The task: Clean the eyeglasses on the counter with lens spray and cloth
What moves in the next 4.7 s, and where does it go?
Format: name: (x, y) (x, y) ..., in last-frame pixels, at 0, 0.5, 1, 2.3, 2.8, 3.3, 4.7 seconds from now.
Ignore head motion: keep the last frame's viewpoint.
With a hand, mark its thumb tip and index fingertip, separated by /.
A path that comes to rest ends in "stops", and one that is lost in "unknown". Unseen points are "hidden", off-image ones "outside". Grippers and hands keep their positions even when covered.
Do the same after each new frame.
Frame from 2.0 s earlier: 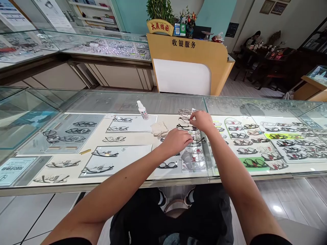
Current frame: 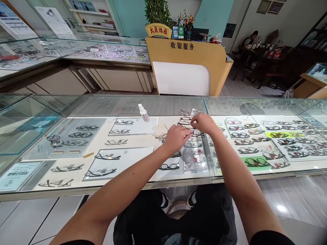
black half-rim eyeglasses: (187, 125) (181, 115) (179, 120) (185, 120) (185, 119) (197, 105) (180, 118)
small white spray bottle: (144, 113) (144, 113) (144, 113) (144, 113) (144, 113) (144, 113) (151, 118)
left hand: (192, 134)/(192, 134) (180, 118)/(183, 129) unknown
right hand: (194, 123)/(191, 125) (189, 114)/(186, 116) (183, 116)/(183, 117) (188, 121)/(191, 123) (186, 119)/(190, 122) (198, 106)/(198, 110) (176, 120)/(180, 122)

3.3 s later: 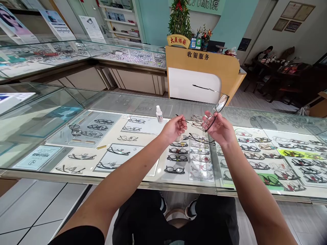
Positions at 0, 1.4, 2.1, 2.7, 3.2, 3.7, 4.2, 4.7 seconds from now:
black half-rim eyeglasses: (214, 112) (198, 123) (196, 124) (202, 120) (205, 119) stops
small white spray bottle: (159, 114) (171, 119) (183, 124) (189, 131) (157, 110) stops
left hand: (186, 114)/(184, 120) (164, 98)/(170, 122) (185, 113)/(185, 129) (193, 122)/(188, 134) (163, 113)/(160, 110) (162, 115)/(158, 111) (173, 124)/(175, 121) (174, 134)/(173, 129)
right hand: (216, 113)/(215, 117) (195, 124)/(197, 127) (196, 125)/(196, 129) (203, 119)/(202, 122) (205, 118)/(204, 122) stops

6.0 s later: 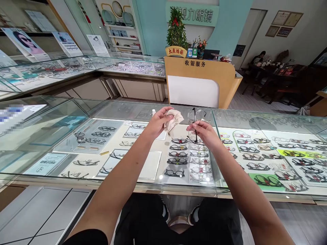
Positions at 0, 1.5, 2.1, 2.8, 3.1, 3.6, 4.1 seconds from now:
black half-rim eyeglasses: (194, 125) (188, 130) stops
beige cleaning cloth: (173, 119) (181, 124) (186, 123) (185, 121) (184, 123) (183, 122) (181, 123)
left hand: (175, 115)/(174, 110) (184, 119)/(176, 131) (185, 122)/(182, 129) (181, 118)/(182, 126) (187, 123)/(183, 125) (184, 119)/(183, 123) (184, 121)/(181, 125)
right hand: (193, 124)/(193, 128) (185, 130)/(185, 135) (185, 131)/(186, 135) (187, 130)/(186, 132) (184, 133)/(181, 130) (186, 131)/(184, 127) (192, 123)/(192, 128)

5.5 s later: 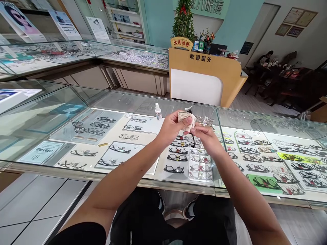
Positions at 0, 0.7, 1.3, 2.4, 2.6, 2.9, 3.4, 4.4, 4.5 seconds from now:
black half-rim eyeglasses: (192, 128) (191, 129) (210, 119) (203, 119) (203, 119) (204, 119) (202, 120) stops
beige cleaning cloth: (186, 121) (186, 120) (195, 125) (196, 131) (195, 132) stops
left hand: (193, 119)/(188, 120) (188, 112)/(187, 122) (191, 116)/(194, 121) (205, 132)/(200, 131) (201, 126)/(199, 129) (202, 129)/(197, 131) (199, 122)/(196, 131) (201, 125)/(199, 127) (199, 122)/(198, 127)
right hand: (190, 129)/(186, 135) (189, 130)/(186, 137) (212, 118)/(205, 125) (203, 120)/(195, 121) (201, 121)/(193, 122) (204, 119)/(197, 118) (202, 121)/(195, 121) (200, 121)/(198, 124) (200, 121)/(198, 124)

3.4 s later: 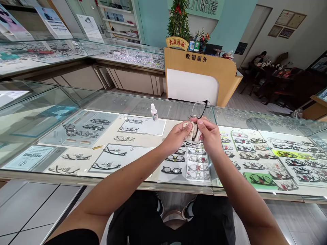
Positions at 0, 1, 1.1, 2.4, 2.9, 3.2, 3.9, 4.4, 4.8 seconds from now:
black half-rim eyeglasses: (198, 120) (197, 121) (197, 121) (208, 113) (202, 117) (211, 123) hidden hidden hidden
beige cleaning cloth: (191, 131) (191, 131) (190, 131) (168, 119) (166, 126) (163, 135) hidden hidden hidden
left hand: (195, 123)/(192, 132) (197, 125)/(195, 127) (195, 123)/(195, 127) (170, 122)/(168, 119) (185, 126)/(179, 96) (200, 136)/(195, 89) unknown
right hand: (198, 121)/(191, 122) (196, 121)/(194, 125) (196, 121)/(194, 125) (210, 114)/(206, 117) (208, 120)/(206, 126) (219, 122)/(217, 132) unknown

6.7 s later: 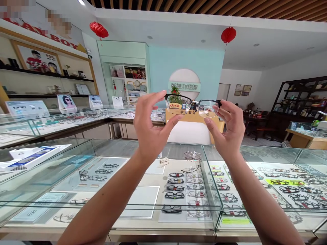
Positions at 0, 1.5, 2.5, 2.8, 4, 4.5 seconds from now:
black half-rim eyeglasses: (193, 105) (183, 149) (182, 149) (182, 150) (184, 157) (187, 151)
left hand: (185, 119)/(167, 92) (178, 153)/(174, 146) (178, 152)/(173, 146) (177, 152)/(172, 146) (180, 159)/(180, 150) (186, 156)/(186, 158)
right hand: (207, 121)/(220, 101) (188, 153)/(194, 148) (187, 154)/(193, 150) (186, 155)/(192, 152) (184, 158)/(186, 159) (188, 154)/(189, 156)

